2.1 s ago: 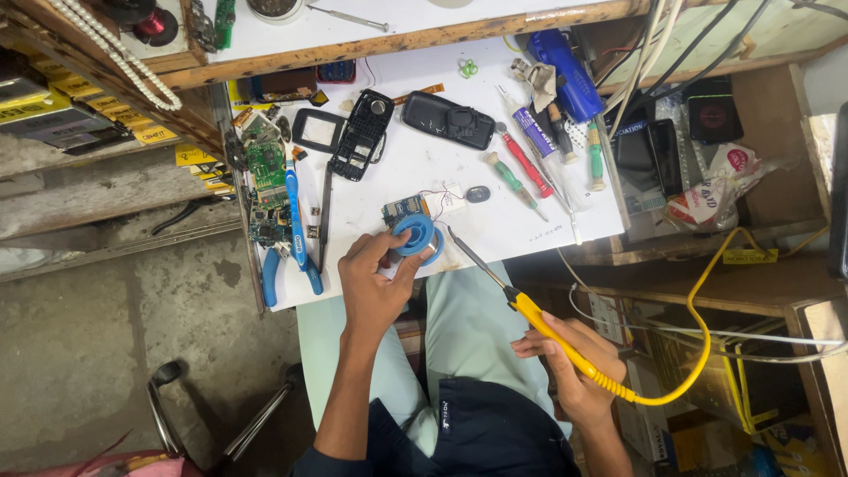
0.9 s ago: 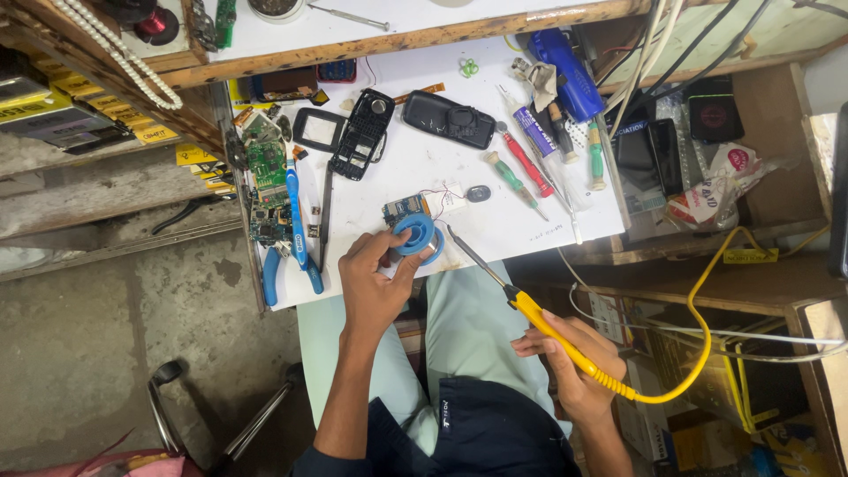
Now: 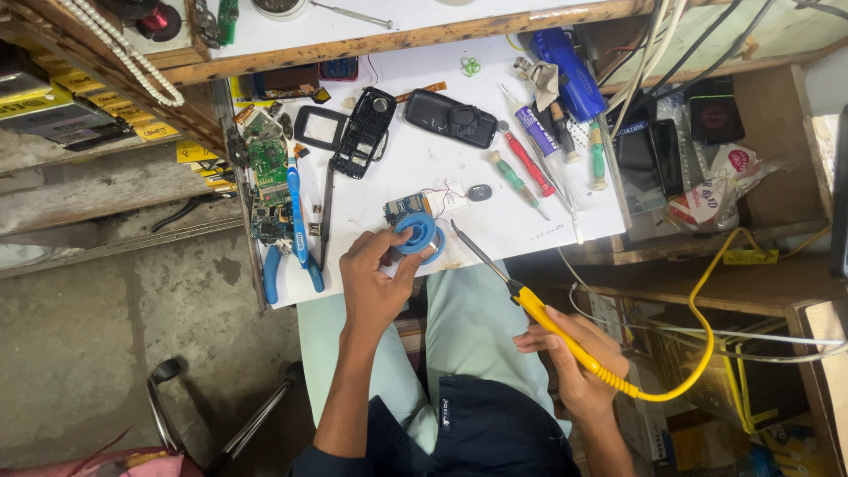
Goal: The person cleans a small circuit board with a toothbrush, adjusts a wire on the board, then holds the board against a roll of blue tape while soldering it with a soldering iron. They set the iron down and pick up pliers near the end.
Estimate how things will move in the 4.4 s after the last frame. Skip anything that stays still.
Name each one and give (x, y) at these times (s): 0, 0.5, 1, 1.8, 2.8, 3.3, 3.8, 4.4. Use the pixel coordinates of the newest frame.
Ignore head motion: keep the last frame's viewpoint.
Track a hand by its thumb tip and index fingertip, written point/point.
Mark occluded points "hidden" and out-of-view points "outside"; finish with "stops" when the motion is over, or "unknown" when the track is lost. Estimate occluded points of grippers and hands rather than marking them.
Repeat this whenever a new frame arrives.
yellow soldering iron: (539, 313) (538, 315) (540, 315) (537, 317) (537, 321) (539, 320) (565, 301) (582, 301)
right hand: (553, 331)/(546, 304) (551, 332)/(544, 306) (552, 334)/(545, 308) (549, 336)/(543, 310) (550, 339)/(543, 313) (554, 338)/(546, 313) (609, 318)/(587, 297) (616, 314)/(595, 300)

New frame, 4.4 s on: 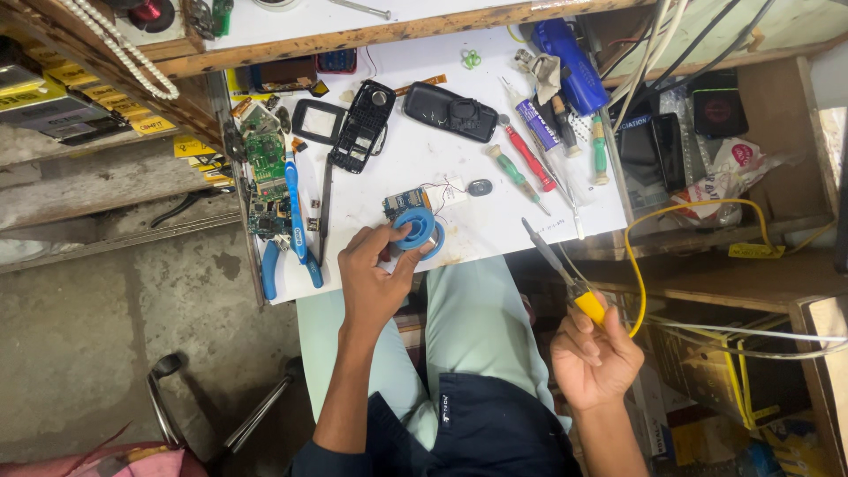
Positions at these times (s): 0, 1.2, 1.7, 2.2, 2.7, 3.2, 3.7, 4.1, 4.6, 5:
yellow soldering iron: (583, 297) (539, 303) (540, 303) (540, 317) (534, 322) (532, 317) stops
right hand: (617, 310)/(596, 296) (568, 326)/(553, 297) (570, 326)/(557, 297) (554, 340)/(545, 313) (547, 344)/(534, 322) (545, 340)/(533, 317) stops

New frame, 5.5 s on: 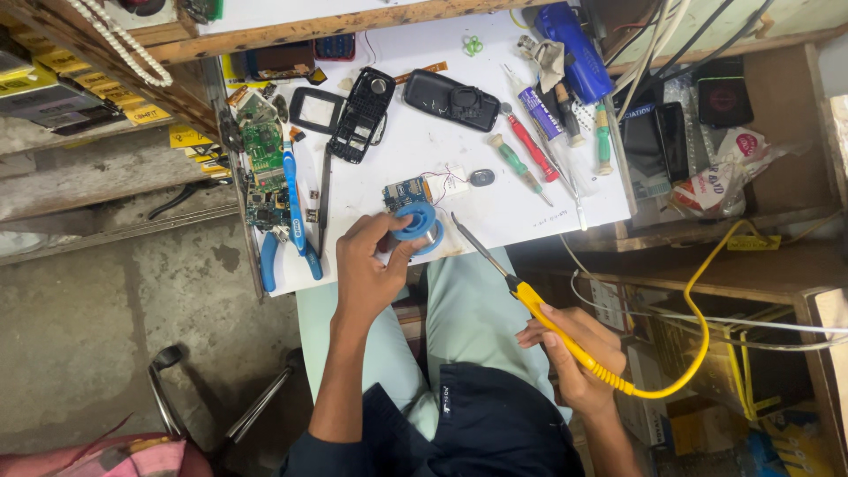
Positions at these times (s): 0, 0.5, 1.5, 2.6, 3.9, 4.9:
left hand: (421, 239)/(408, 221) (422, 244)/(410, 221) (422, 243)/(409, 221) (400, 253)/(404, 200) stops

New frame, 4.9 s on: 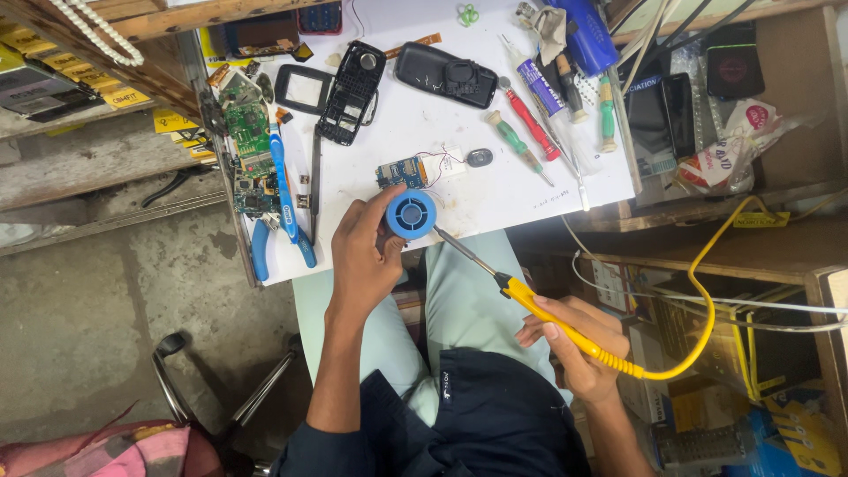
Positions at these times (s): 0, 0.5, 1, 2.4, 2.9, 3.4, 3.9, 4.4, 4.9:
yellow soldering iron: (530, 299) (536, 297) (538, 292) (538, 291) (540, 291) (565, 278) (598, 263) (609, 262) (606, 264)
blue solder wire spool: (411, 215) (411, 215) (411, 215) (411, 214) (410, 214) (411, 214) (410, 215) (406, 214) (376, 39)
left hand: (397, 240)/(400, 186) (396, 240)/(400, 187) (395, 241)/(400, 187) (396, 241)/(401, 186) (395, 241)/(400, 186) (398, 240)/(400, 186) (395, 241)/(399, 187) (391, 237)/(395, 181) (373, 66)/outside
right hand: (550, 323)/(536, 298) (557, 321)/(542, 296) (559, 315)/(545, 290) (560, 315)/(546, 290) (561, 314)/(549, 289) (614, 306)/(593, 277) (634, 285)/(616, 266) (638, 280)/(623, 269) (633, 280)/(616, 281)

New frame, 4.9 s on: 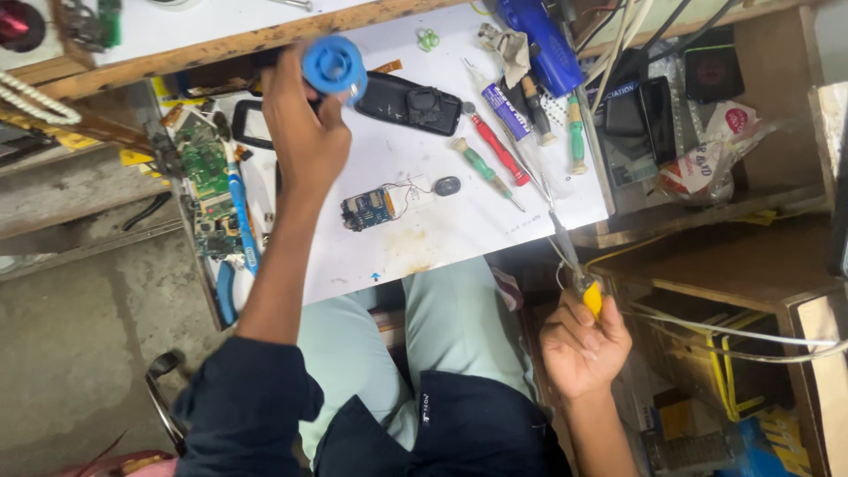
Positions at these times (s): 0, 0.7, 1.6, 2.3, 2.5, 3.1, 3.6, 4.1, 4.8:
yellow soldering iron: (584, 284) (579, 281) (579, 280) (572, 277) (569, 273) (565, 267) (564, 270) (507, 278) (458, 281)
blue solder wire spool: (334, 69) (368, 38) stops
small blue circuit board with wired speaker: (368, 208) (368, 208) (374, 213) (384, 216) (385, 215) (385, 209) stops
flat metal file: (279, 218) (279, 218) (279, 218) (279, 218) (279, 218) (279, 218) (279, 218) (290, 218) (292, 232)
left hand: (336, 93)/(312, 29) (369, 49)/(359, 8) (362, 243)/(356, 209) (386, 243)/(371, 207) (389, 240)/(370, 204) (392, 234)/(371, 198) (297, 235)/(276, 220) (299, 246)/(297, 236) (307, 271)/(298, 268)
right hand: (612, 299)/(595, 301) (606, 294)/(589, 284) (605, 301)/(594, 284) (600, 292)/(580, 283) (598, 289)/(575, 280) (601, 282)/(573, 277) (597, 285)/(570, 277) (547, 291)/(524, 273) (477, 295)/(465, 270)

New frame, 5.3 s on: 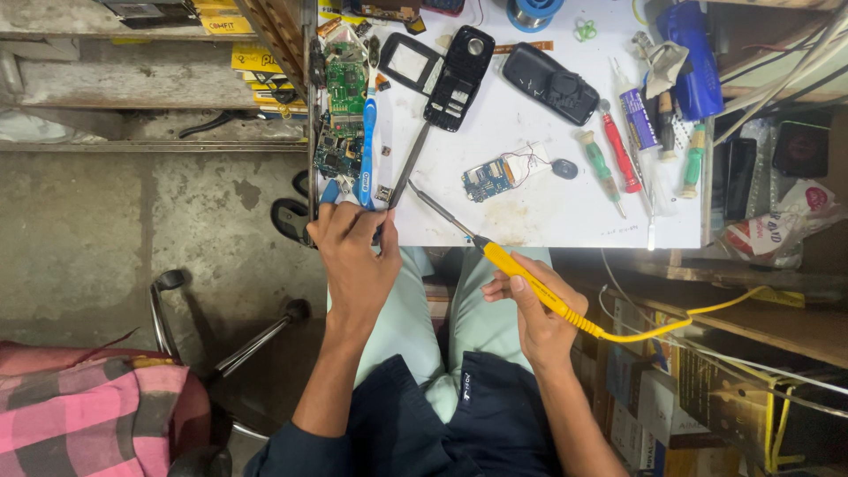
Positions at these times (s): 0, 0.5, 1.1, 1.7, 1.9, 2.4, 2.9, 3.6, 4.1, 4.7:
yellow soldering iron: (506, 264) (501, 257) (499, 260) (495, 271) (500, 268) (496, 270) (497, 266) (488, 273) stops
right hand: (515, 280)/(513, 253) (512, 272)/(509, 246) (507, 275)/(506, 248) (506, 287)/(504, 258) (508, 284)/(507, 255) (504, 285)/(502, 257) (504, 280)/(502, 253) (498, 287)/(496, 260) (495, 285)/(492, 258) (498, 279)/(495, 253)

